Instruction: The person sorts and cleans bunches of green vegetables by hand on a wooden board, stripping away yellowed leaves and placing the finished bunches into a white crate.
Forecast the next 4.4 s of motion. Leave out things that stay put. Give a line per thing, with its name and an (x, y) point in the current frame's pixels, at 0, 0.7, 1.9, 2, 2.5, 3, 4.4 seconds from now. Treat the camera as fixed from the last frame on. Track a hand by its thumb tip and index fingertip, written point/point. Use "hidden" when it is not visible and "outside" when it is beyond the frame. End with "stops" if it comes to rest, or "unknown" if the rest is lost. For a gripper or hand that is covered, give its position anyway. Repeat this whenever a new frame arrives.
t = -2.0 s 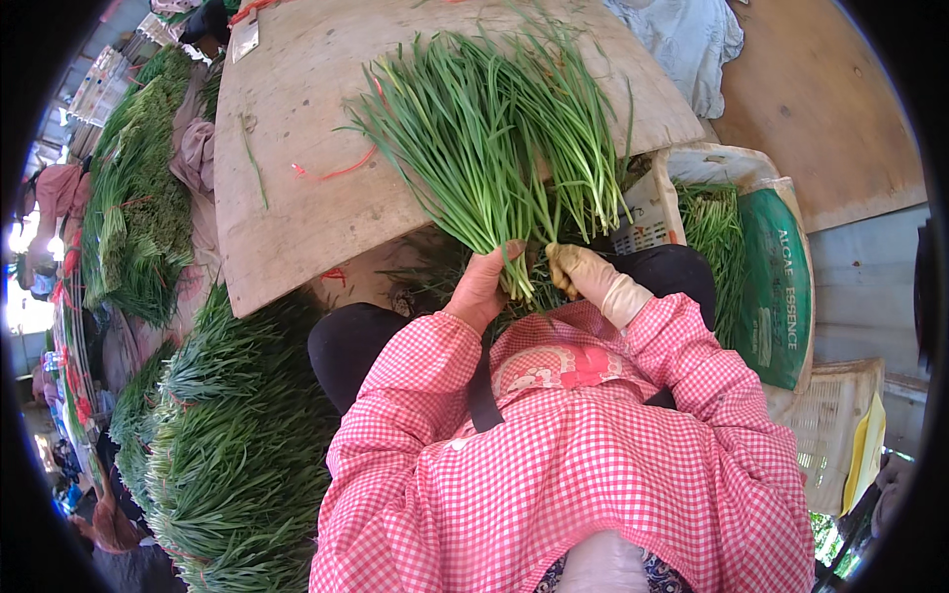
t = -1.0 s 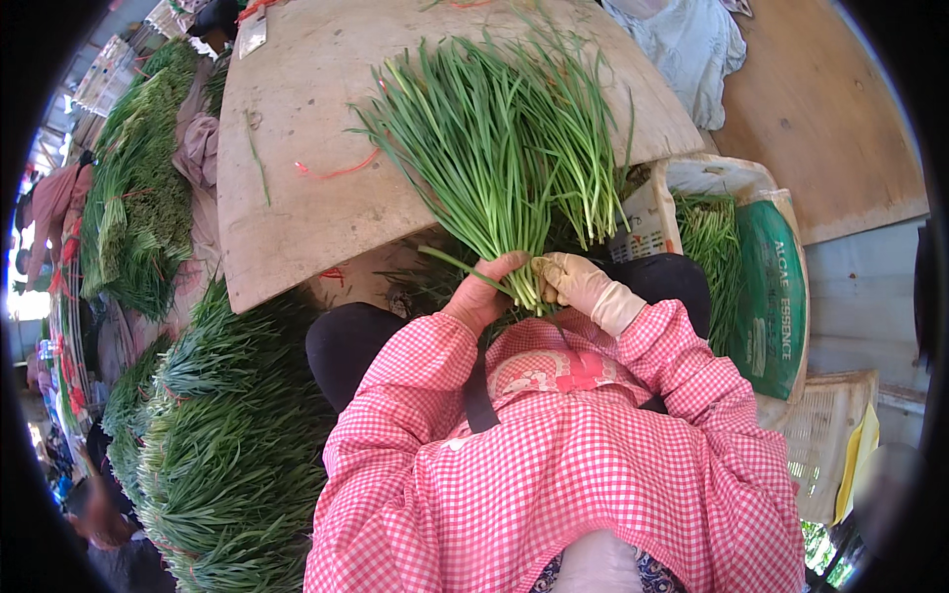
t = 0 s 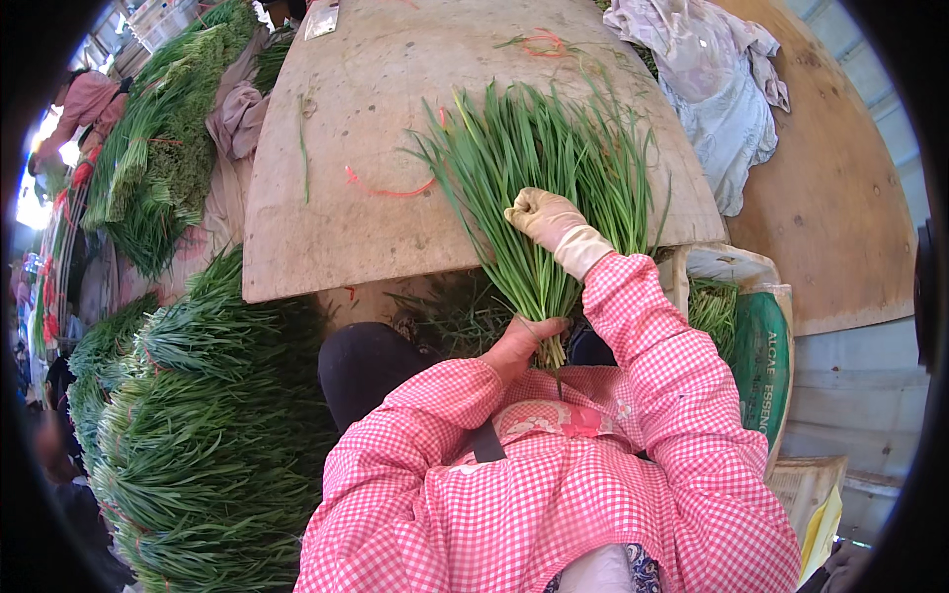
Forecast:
small bunch of green chives: (620, 185) (620, 185) (620, 185) (620, 185) (620, 185) (620, 185) (727, 171)
left hand: (564, 322)/(562, 312) (549, 314)/(550, 300) (547, 298)/(547, 294) (547, 297)/(547, 295) (541, 295)/(546, 297) (535, 292)/(542, 295) (544, 295)/(545, 292)
right hand: (507, 214)/(521, 217) (553, 321)/(546, 336) (563, 403)/(557, 402) (582, 399)/(584, 377) (582, 261)/(589, 259) (628, 252)/(609, 262) (702, 209)/(692, 209)

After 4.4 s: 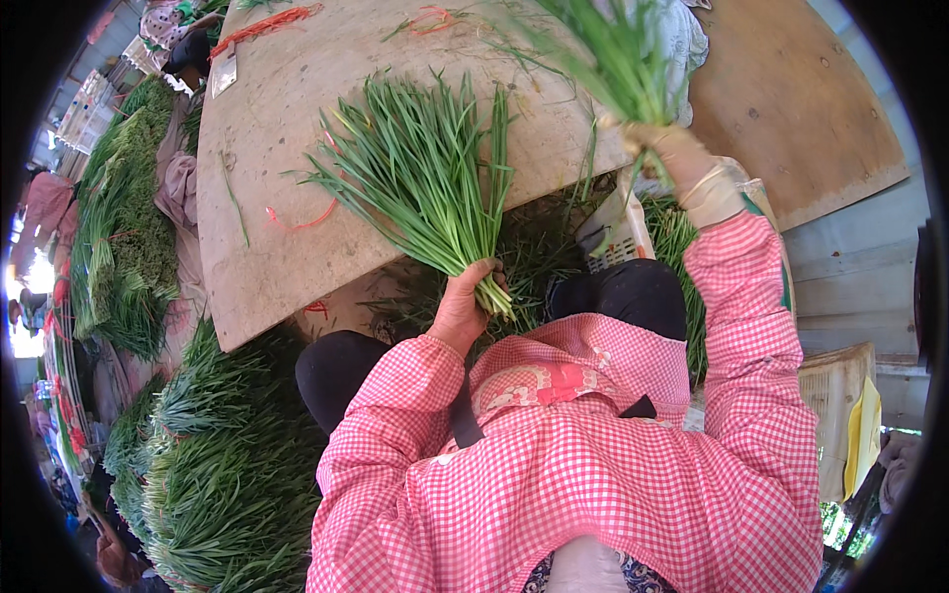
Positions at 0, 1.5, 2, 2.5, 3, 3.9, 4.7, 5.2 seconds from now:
large bunch of green chives: (430, 185) (435, 198) (434, 200) (436, 193) (444, 186) (445, 187) (443, 202) (438, 243)
left hand: (488, 261)/(491, 257) (471, 253)/(481, 251) (472, 250)/(483, 250) (484, 260)/(489, 250) (496, 281)/(493, 265) (500, 281)/(495, 264) (474, 317)/(471, 287) (441, 386)/(444, 353)
right hand: (620, 123)/(614, 127) (511, 315)/(521, 279) (608, 266)/(607, 269) (495, 275)/(500, 292) (483, 309)/(492, 304) (457, 221)/(479, 224) (474, 295)/(428, 261) (635, 164)/(634, 162)

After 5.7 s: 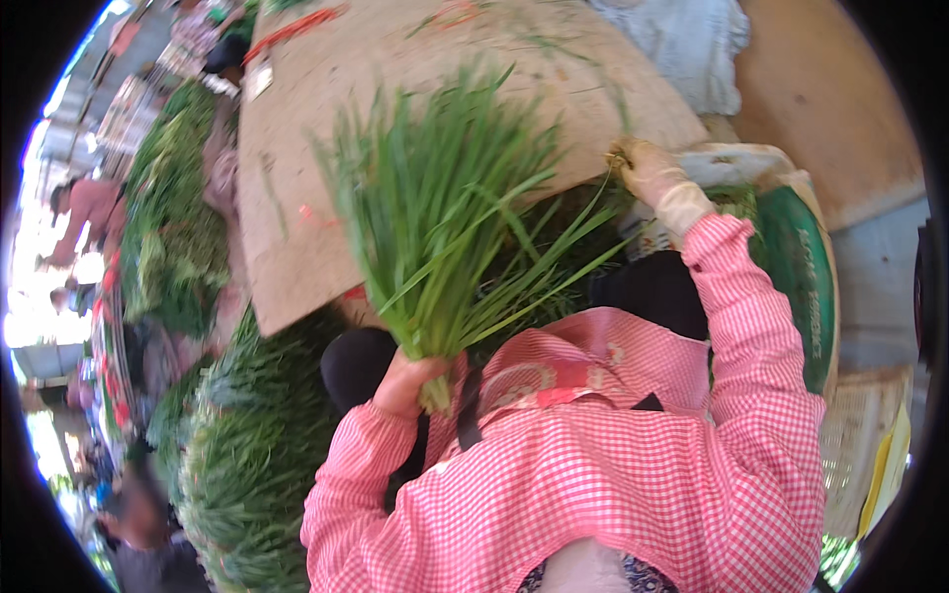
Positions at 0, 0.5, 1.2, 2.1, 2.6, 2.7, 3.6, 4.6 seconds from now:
large bunch of green chives: (437, 237) (468, 248) (452, 255) (471, 246) (468, 253) (469, 248) (467, 261) (456, 262)
left hand: (445, 365)/(452, 333) (473, 374)/(477, 335) (462, 366)/(466, 334) (481, 372)/(482, 335) (477, 371)/(478, 337) (475, 371)/(476, 338) (450, 388)/(458, 352) (454, 390)/(458, 353)
right hand: (611, 155)/(616, 150) (495, 213)/(453, 203) (495, 296)/(499, 251) (465, 324)/(478, 307) (523, 247)/(547, 253) (469, 331)/(504, 302) (622, 197)/(626, 188) (515, 307)/(520, 247)

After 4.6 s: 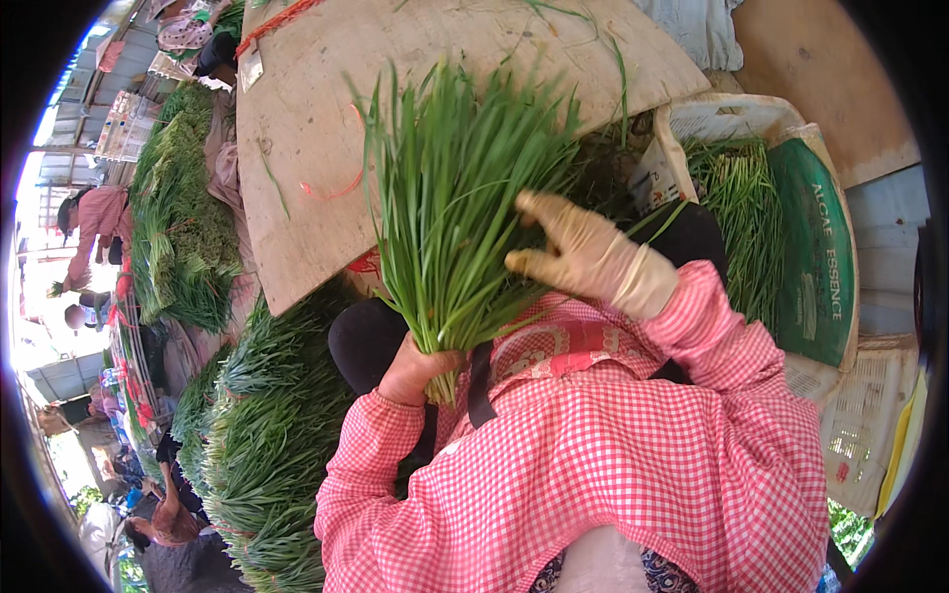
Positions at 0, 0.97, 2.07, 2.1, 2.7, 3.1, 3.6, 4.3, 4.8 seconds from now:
large bunch of green chives: (457, 222) (436, 227) (498, 231) (494, 230) (468, 218) (462, 227) (269, 72) (526, 109) (506, 127)
left hand: (463, 355)/(465, 316) (443, 351)/(438, 304) (481, 365)/(488, 331) (479, 367)/(487, 331) (467, 357)/(468, 312) (462, 362)/(462, 319) (331, 197)/(337, 165) (529, 239)/(473, 182) (488, 200)/(492, 194)
right hand: (518, 262)/(521, 200) (530, 176)/(512, 116) (525, 154)/(514, 134) (532, 143)/(521, 134) (529, 210)/(565, 193) (594, 137)/(585, 138) (610, 234)/(619, 181) (500, 181)/(486, 184) (504, 188)/(491, 193)

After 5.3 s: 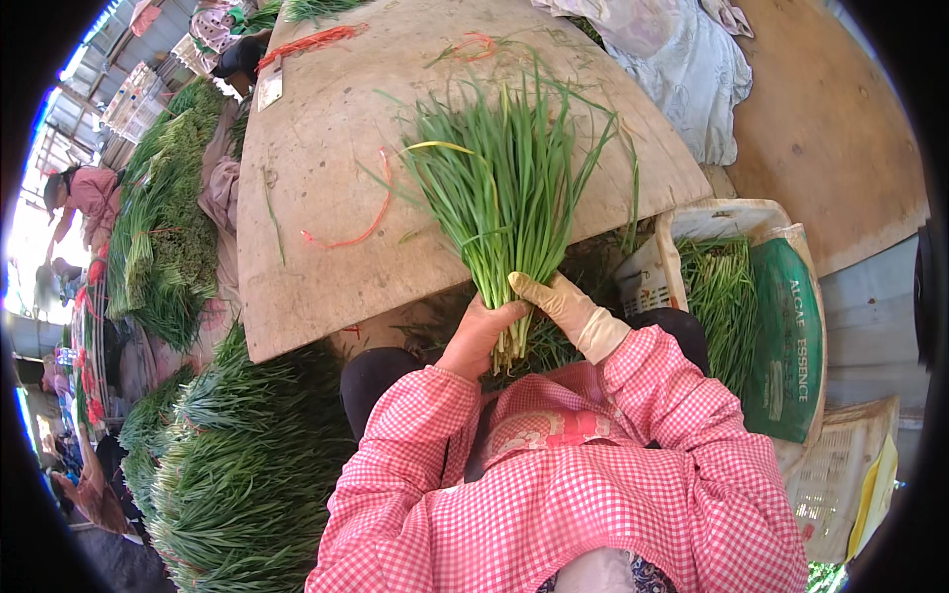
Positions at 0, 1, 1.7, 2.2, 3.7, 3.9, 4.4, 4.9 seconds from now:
left hand: (523, 303)/(522, 283) (531, 308)/(539, 298) (536, 301)/(539, 296) (530, 297)/(541, 293) (511, 281)/(542, 284) (517, 279)/(542, 285) (526, 290)/(539, 295) (523, 286)/(536, 288)
right hand: (518, 277)/(503, 270) (538, 267)/(512, 283) (548, 272)/(535, 276) (539, 306)/(548, 305) (554, 281)/(561, 281) (542, 310)/(543, 298) (637, 366)/(631, 361) (536, 337)/(557, 330)

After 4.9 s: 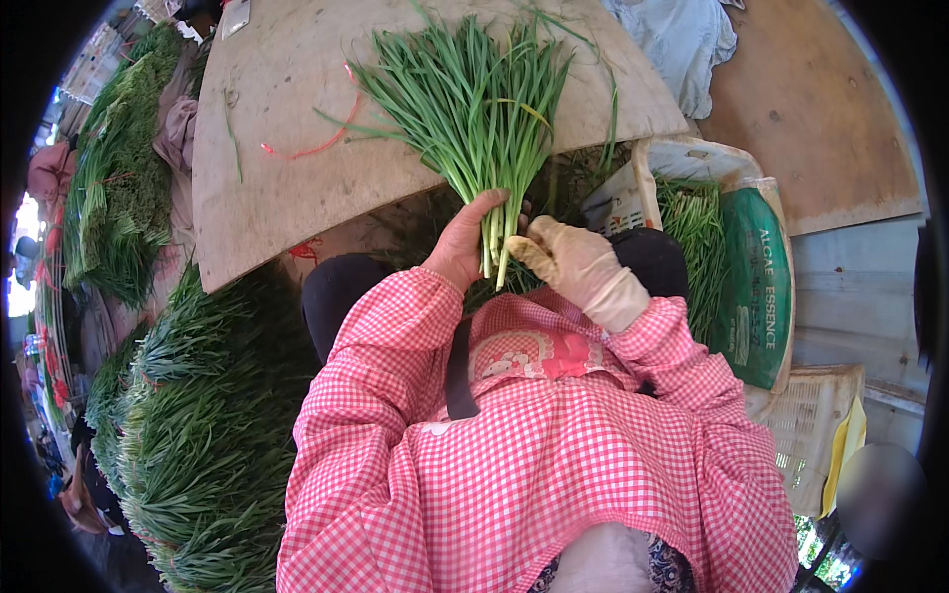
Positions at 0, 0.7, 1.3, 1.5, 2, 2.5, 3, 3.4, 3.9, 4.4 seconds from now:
large bunch of green chives: (477, 130) (479, 131) (486, 134) (479, 134) (554, 137) (569, 136) (546, 15) (586, 42) (528, 5) (417, 61)
left hand: (503, 193)/(515, 198) (510, 195)/(520, 201) (514, 195)/(521, 202) (511, 198)/(518, 199) (524, 238)/(494, 187) (546, 274)/(527, 219) (556, 107)/(536, 47) (540, 96)/(535, 57) (530, 100)/(524, 66) (466, 133)/(480, 114)
right hand: (517, 243)/(537, 241) (554, 256)/(563, 253) (513, 287)/(507, 291) (529, 374)/(517, 380) (501, 217)/(495, 201) (558, 177)/(552, 159) (522, 67)/(532, 33) (529, 95)/(543, 66) (506, 80)/(510, 63) (453, 118)/(467, 72)

